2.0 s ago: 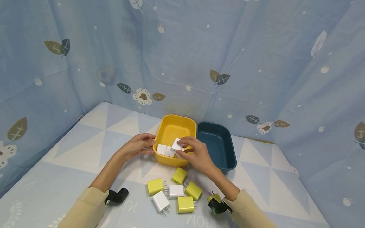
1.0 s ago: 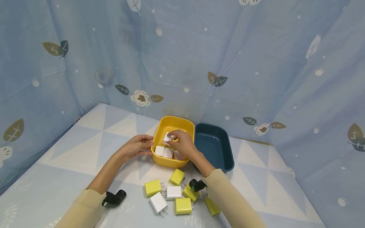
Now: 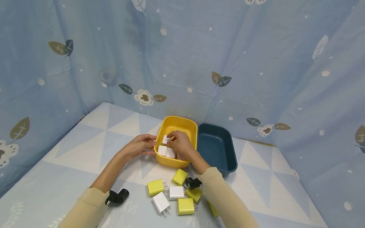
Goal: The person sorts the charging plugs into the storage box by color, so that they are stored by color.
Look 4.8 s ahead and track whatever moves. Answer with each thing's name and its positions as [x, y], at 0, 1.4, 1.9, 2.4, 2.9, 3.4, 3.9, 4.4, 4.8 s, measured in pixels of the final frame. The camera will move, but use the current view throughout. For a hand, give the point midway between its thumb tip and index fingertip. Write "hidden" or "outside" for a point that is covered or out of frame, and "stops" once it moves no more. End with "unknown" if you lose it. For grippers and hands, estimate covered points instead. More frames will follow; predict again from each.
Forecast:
white charging plug: [177, 193] [177, 193] [177, 193] [175, 193] [175, 192] [178, 187] [180, 185] stops
right hand: [165, 140] [173, 173] [170, 194] [170, 195] [170, 194] [171, 188] [172, 184] [174, 187] [175, 187]

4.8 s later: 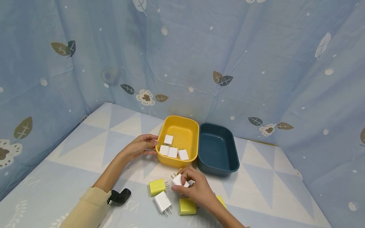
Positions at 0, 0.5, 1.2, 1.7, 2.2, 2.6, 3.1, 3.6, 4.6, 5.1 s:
white charging plug: [180, 182] [175, 183] [178, 178] [181, 172] [184, 156] [184, 146] [180, 139] [179, 138] [176, 141] [176, 141]
right hand: [176, 186] [173, 190] [178, 184] [181, 178] [185, 162] [185, 152] [180, 144] [177, 143] [177, 143] [172, 161]

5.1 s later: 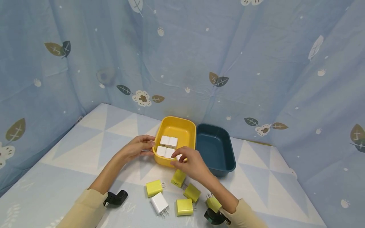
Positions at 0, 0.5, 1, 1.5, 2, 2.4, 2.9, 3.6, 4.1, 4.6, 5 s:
white charging plug: [159, 203] [159, 203] [158, 205] [157, 207] [162, 197] [171, 190] [176, 183] [180, 182] [179, 183] stops
right hand: [169, 162] [158, 194] [152, 211] [152, 210] [157, 198] [164, 191] [170, 182] [173, 173] [173, 174] [177, 177] [178, 178]

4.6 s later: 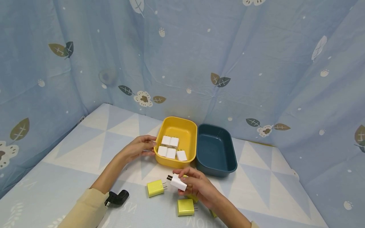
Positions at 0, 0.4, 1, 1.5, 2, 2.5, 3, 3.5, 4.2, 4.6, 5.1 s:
white charging plug: [179, 182] [177, 184] [180, 183] [180, 181] [182, 180] [185, 178] [185, 177] [189, 167] [192, 149] [188, 141] [185, 139]
right hand: [178, 177] [179, 178] [185, 178] [183, 180] [183, 180] [186, 180] [187, 179] [191, 171] [189, 151] [186, 144] [183, 142]

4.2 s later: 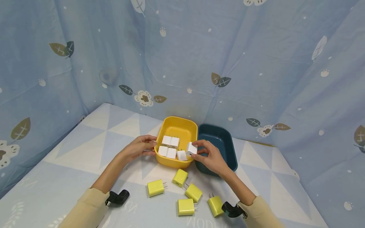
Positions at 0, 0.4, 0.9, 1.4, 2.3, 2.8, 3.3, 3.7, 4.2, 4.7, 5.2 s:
white charging plug: [192, 149] [189, 141] [185, 139] [183, 143] stops
right hand: [190, 151] [187, 144] [183, 142] [181, 145] [190, 145] [205, 161] [214, 184] [214, 206] stops

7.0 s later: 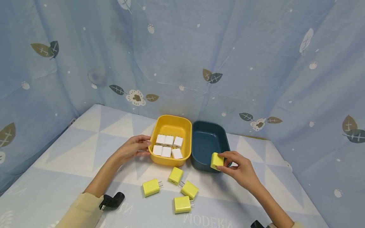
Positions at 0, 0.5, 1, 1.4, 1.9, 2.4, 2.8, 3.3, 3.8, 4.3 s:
yellow charging plug: [217, 161] [209, 151] [201, 154] [198, 155] stops
right hand: [217, 163] [208, 153] [199, 156] [198, 156] [200, 156] [196, 169] [191, 189] [190, 196] [190, 196] [193, 195]

